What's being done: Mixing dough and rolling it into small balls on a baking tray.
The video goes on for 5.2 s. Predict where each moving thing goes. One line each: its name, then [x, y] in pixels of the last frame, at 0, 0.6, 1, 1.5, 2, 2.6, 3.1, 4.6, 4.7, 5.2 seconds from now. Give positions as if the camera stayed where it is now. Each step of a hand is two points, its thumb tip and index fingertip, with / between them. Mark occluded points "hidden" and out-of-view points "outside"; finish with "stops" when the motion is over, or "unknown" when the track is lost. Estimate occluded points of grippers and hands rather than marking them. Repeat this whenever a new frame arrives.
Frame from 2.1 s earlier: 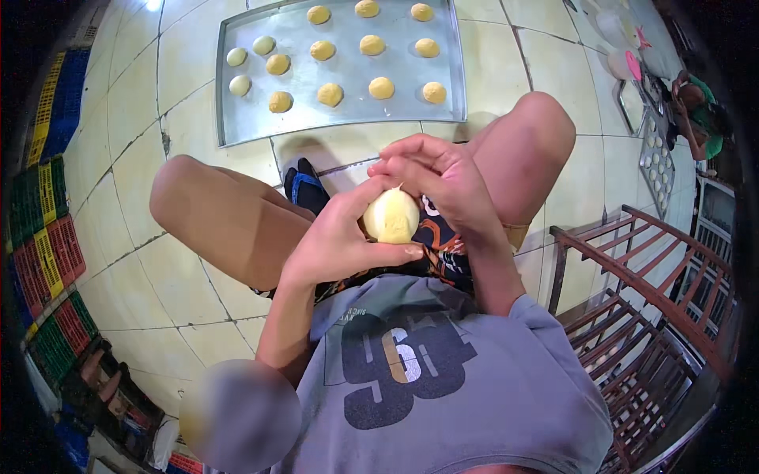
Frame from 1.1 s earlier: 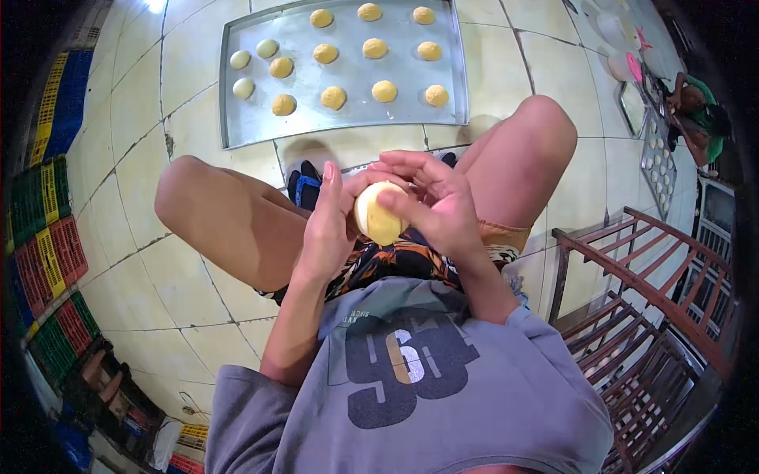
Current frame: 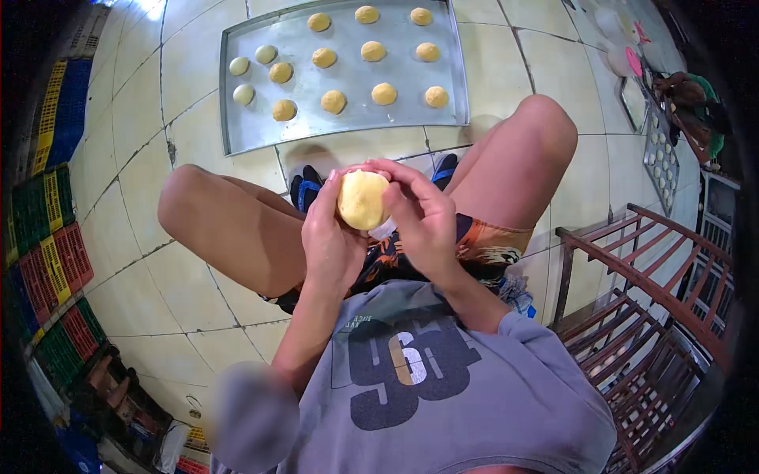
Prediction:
dough ball with yellow topping: [363, 199] [350, 185] [369, 199] [372, 195] [371, 198] [372, 194] [370, 200] [363, 198] [363, 199] [375, 213]
left hand: [335, 176]/[364, 172] [319, 176]/[343, 155] [340, 175]/[360, 165] [346, 172]/[372, 168] [343, 174]/[372, 170] [347, 175]/[370, 167] [346, 178]/[371, 172] [335, 183]/[365, 173] [333, 185]/[363, 173] [344, 182]/[377, 184]
right hand: [385, 185]/[374, 170] [398, 179]/[390, 155] [399, 180]/[388, 156] [377, 184]/[377, 162] [384, 180]/[380, 161] [386, 189]/[385, 164] [381, 186]/[384, 161] [377, 188]/[386, 162] [380, 184]/[389, 158] [383, 182]/[381, 164]

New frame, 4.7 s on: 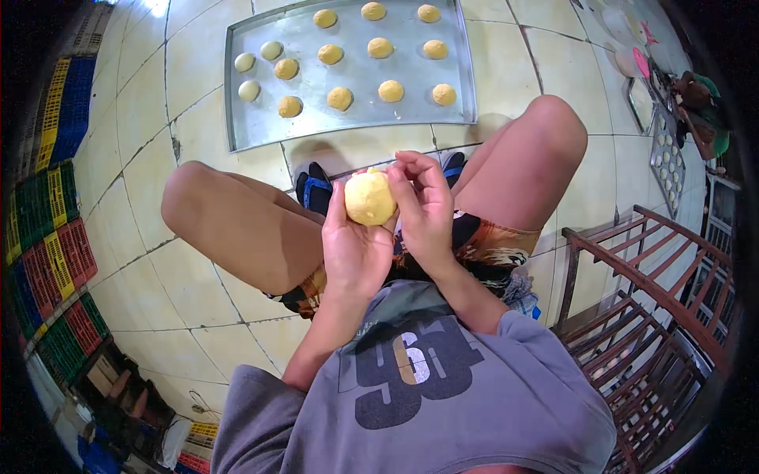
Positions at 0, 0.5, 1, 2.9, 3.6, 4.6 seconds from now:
dough ball with yellow topping: [369, 198] [379, 212] [368, 209] [267, 111] stops
left hand: [339, 182]/[369, 171] [350, 180]/[383, 182] [325, 173]/[385, 177] [257, 172]/[261, 167] [300, 174]/[306, 172] [351, 128]/[391, 98]
right hand: [386, 182]/[396, 157] [389, 180]/[387, 162] [397, 171]/[385, 163] [555, 158]/[562, 148] [501, 161]/[499, 156] [411, 224]/[400, 181]

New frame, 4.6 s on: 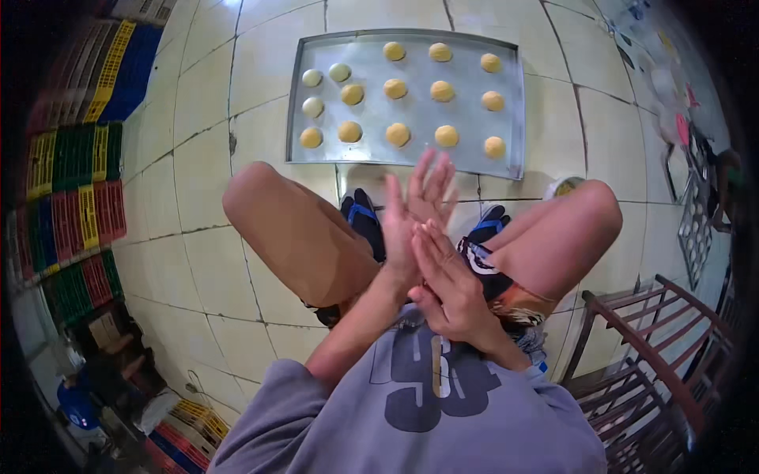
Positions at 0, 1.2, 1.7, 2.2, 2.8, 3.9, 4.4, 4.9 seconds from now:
pale round dough ball: [313, 107] [313, 107] [302, 113] [366, 148] [368, 234] [400, 274] [391, 275] [392, 270]
small piece of yellow topping dough: hidden [456, 257] [458, 252] [446, 197] [418, 215] [430, 263] [421, 252] [416, 245]
left hand: [379, 174]/[423, 148] [356, 130]/[339, 127] [343, 132]/[326, 127] [370, 159]/[412, 156] [401, 197]/[415, 178] [435, 291]/[446, 231] [397, 221]/[433, 219] [377, 204]/[424, 212]
right hand: [418, 277]/[414, 235] [463, 255]/[457, 245] [463, 252]/[460, 241] [439, 216]/[454, 177] [429, 242]/[438, 204] [430, 240]/[425, 210] [428, 233]/[424, 206] [428, 224]/[431, 197]

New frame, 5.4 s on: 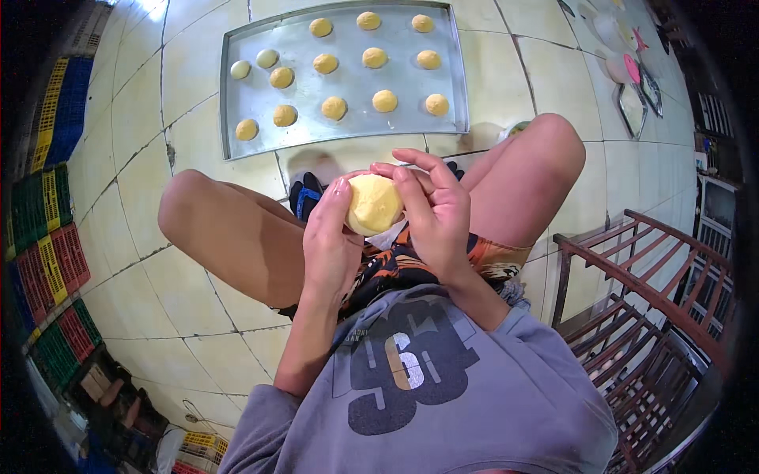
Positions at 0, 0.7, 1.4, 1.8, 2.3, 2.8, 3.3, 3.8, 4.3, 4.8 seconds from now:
pale round dough ball: [372, 204] [368, 199] [385, 216] [380, 206] [376, 193] [378, 207] [374, 204] [370, 200] [358, 193] [359, 190]
small piece of yellow topping dough: [374, 204] [368, 196] [383, 218] [378, 206] [376, 193] [376, 211] [374, 204] [370, 200] [358, 193] [359, 190]
left hand: [339, 182]/[371, 173] [328, 188]/[359, 173] [355, 186]/[372, 183] [355, 188]/[375, 182] [334, 178]/[361, 169] [350, 186]/[373, 179] [343, 185]/[367, 179] [345, 186]/[366, 180] [334, 186]/[355, 177] [326, 190]/[347, 176]
right hand: [392, 184]/[395, 155] [390, 182]/[390, 155] [396, 205]/[394, 176] [383, 200]/[387, 172] [397, 186]/[398, 165] [375, 195]/[382, 162] [382, 184]/[386, 157] [386, 184]/[387, 162] [387, 190]/[393, 166] [376, 191]/[391, 165]

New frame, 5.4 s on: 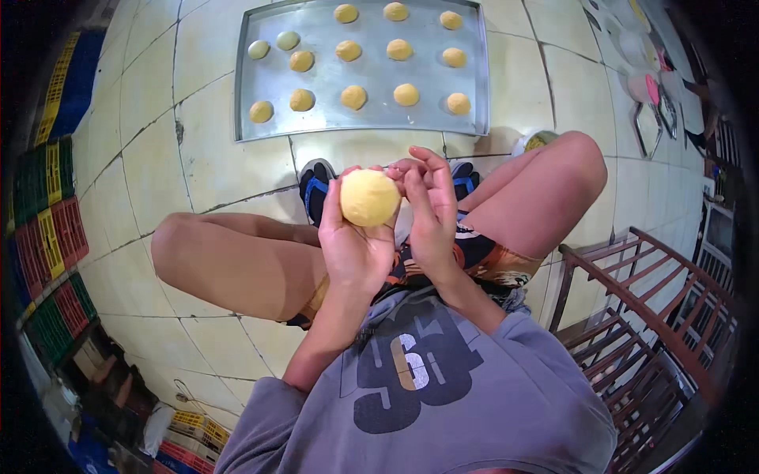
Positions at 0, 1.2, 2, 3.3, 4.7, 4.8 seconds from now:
pale round dough ball: [369, 198] [271, 75] [264, 63] stops
small piece of yellow topping dough: [369, 198] [271, 75] [264, 63] stops
small piece of yellow topping dough: hidden hidden hidden [472, 102] [433, 131] [430, 134]
left hand: [333, 186]/[355, 167] [262, 84]/[263, 91] [368, 131]/[369, 133] [389, 51]/[443, 60] [370, 82]/[390, 76] [347, 60]/[351, 62]
right hand: [406, 175]/[406, 150] [315, 95]/[316, 87] [555, 136]/[552, 128] [491, 110]/[484, 87] [443, 131]/[433, 118] [443, 132]/[432, 124]

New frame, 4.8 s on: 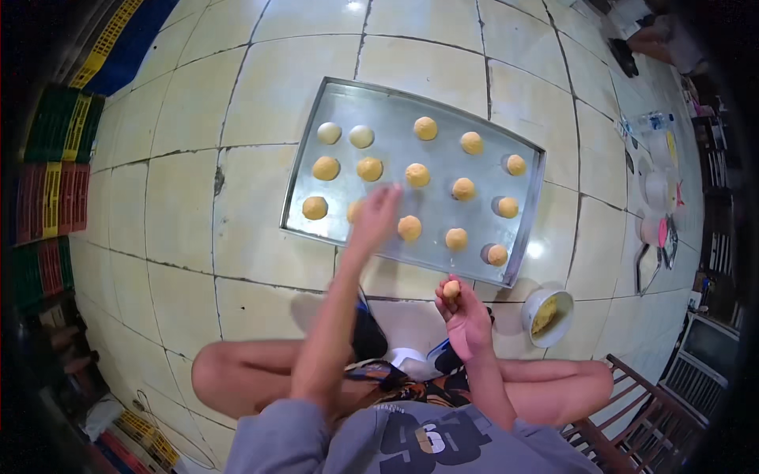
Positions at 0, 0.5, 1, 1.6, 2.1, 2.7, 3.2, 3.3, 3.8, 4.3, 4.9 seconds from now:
pale round dough ball: [361, 136] [352, 141] [425, 212] [476, 359] [476, 379] [462, 404] [453, 393] [449, 385] [451, 378] [441, 363] [444, 369]
small piece of yellow topping dough: [451, 289] [449, 316] [467, 282] [469, 327] [454, 342] [441, 369] [434, 362] [431, 355] [430, 346] [421, 333] [423, 336]
left hand: [398, 189]/[398, 185] [353, 152]/[344, 135] [384, 180]/[421, 185] [438, 307]/[465, 290] [462, 352]/[468, 308] [439, 391]/[455, 353] [436, 340]/[453, 324] [429, 326]/[448, 320] [424, 317]/[444, 316] [411, 306]/[435, 305] [404, 306]/[433, 307]
right hand: [463, 293]/[454, 277] [451, 319]/[449, 309] [465, 294]/[472, 270] [466, 341]/[492, 322] [472, 350]/[496, 314] [453, 342]/[450, 317] [440, 347]/[439, 317] [440, 337]/[436, 308] [449, 330]/[446, 302] [448, 334]/[454, 301] [439, 336]/[451, 305]

